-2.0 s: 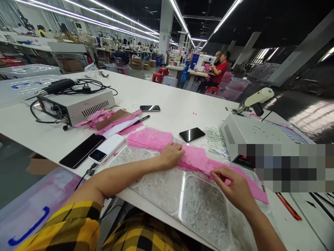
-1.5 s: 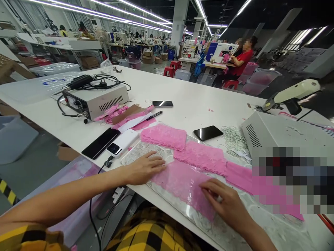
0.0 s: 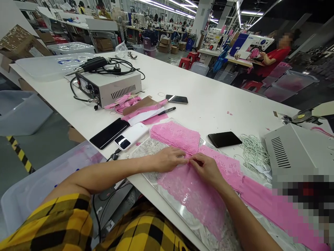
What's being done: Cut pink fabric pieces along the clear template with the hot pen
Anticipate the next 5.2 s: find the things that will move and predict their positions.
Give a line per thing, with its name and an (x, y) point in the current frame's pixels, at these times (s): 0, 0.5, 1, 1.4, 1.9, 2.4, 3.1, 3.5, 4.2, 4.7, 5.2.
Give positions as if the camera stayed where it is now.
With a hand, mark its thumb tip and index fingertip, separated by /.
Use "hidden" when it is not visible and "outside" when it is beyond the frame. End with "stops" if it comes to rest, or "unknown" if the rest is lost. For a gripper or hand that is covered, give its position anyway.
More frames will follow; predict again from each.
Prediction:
pink lace fabric piece: (218, 163) (208, 162) (225, 164) (280, 169) outside outside (258, 248) (258, 248) (258, 248) hidden hidden
plain pink fabric piece: (274, 208) (274, 208) (274, 208) (274, 208) (274, 208) (274, 208) (280, 205) (283, 206) (284, 245) outside outside
left hand: (178, 161)/(187, 162) (184, 161)/(187, 163) (209, 175)/(203, 166) (244, 172)/(235, 170) (234, 229)/(234, 230) (244, 234)/(242, 224) (253, 194)/(249, 186) (256, 195)/(252, 186) (249, 224)/(247, 231) (235, 236)/(231, 242) (245, 250)/(237, 249)
right hand: (191, 160)/(189, 163) (210, 152)/(209, 157) (245, 152)/(239, 156) outside outside outside (294, 227)/(284, 220) (268, 207)/(261, 202) outside outside outside

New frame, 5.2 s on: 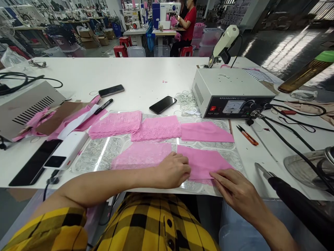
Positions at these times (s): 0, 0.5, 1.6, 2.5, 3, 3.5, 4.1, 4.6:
plain pink fabric piece: (202, 163) (202, 163) (202, 162) (201, 160) (143, 155) (158, 162) (148, 162) (150, 158)
plain pink fabric piece: hidden hidden hidden (203, 170) (203, 170) (203, 170) (203, 170) (197, 164)
left hand: (188, 175)/(185, 177) (190, 175)/(185, 176) (192, 175)/(188, 177) (184, 173)/(185, 175) (143, 136)/(144, 151) (141, 155)/(134, 160) (129, 154)/(132, 159) (145, 157)/(153, 159)
right hand: (217, 179)/(208, 172) (217, 179)/(208, 172) (217, 178)/(208, 172) (225, 160)/(214, 153) (138, 156)/(130, 157) (177, 153)/(178, 156) (166, 144)/(168, 144) (214, 155)/(216, 157)

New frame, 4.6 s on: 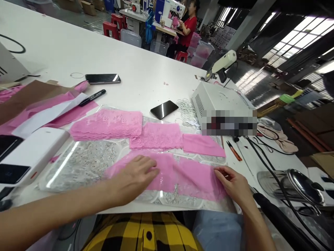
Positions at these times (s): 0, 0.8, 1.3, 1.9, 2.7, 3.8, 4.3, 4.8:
plain pink fabric piece: (154, 171) (147, 161) stops
plain pink fabric piece: (198, 178) (206, 179) (203, 178) (209, 181) (209, 182) (214, 184) (210, 183) (210, 183)
black hot pen with metal tip: (279, 223) (279, 223) (279, 223) (279, 223) (279, 223) (279, 223) (279, 223) (296, 233)
left hand: (150, 170)/(157, 171) (180, 180)/(185, 182) (178, 180)/(178, 182) (179, 176)/(175, 181) (182, 180)/(181, 182) (194, 192)/(204, 182) (190, 186)/(203, 178) (214, 197)/(223, 194)
right hand: (215, 170)/(214, 171) (234, 195)/(230, 196) (222, 179)/(220, 183) (236, 192)/(233, 189) (236, 195)/(233, 194) (238, 194)/(233, 191) (241, 201)/(236, 196) (251, 205)/(274, 206)

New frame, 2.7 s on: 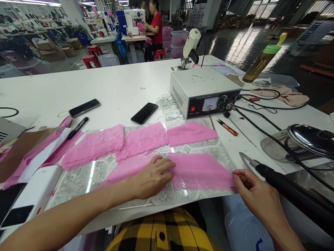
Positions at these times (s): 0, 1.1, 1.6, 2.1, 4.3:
black hot pen with metal tip: (292, 193) (292, 193) (292, 193) (295, 202) outside
left hand: (169, 178)/(170, 180) (185, 187)/(195, 173) (181, 181)/(193, 169) (210, 185)/(221, 179) (212, 186)/(227, 178)
right hand: (234, 176)/(233, 176) (235, 175)/(231, 172) (240, 181)/(235, 177) (252, 182)/(277, 176) outside

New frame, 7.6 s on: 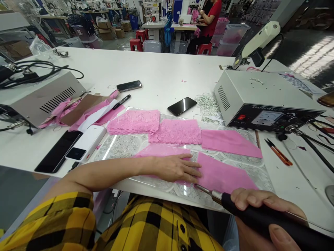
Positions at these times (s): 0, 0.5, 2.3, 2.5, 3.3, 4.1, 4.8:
black hot pen with metal tip: (264, 220) (258, 217) (243, 210) (242, 207) (236, 200) (247, 209) (245, 208)
left hand: (187, 180)/(198, 189) (186, 179)/(197, 187) (173, 180)/(184, 182) (152, 173)/(161, 172) (156, 170)/(165, 170) (175, 187)/(189, 187) (175, 187)/(189, 191)
right hand: (272, 222)/(271, 207) (267, 219)/(266, 209) (256, 214)/(254, 203) unknown

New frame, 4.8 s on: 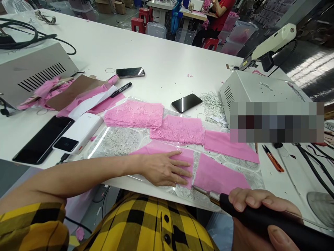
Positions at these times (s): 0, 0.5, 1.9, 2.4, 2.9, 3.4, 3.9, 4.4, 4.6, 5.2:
black hot pen with metal tip: (258, 220) (254, 216) hidden hidden (152, 172) (128, 174) (127, 174) (134, 173) stops
left hand: (176, 187)/(190, 191) (176, 188)/(189, 191) (120, 158)/(133, 157) (117, 163)/(131, 167) (119, 165)/(134, 167) stops
right hand: (276, 223)/(270, 208) (267, 220)/(262, 207) unknown

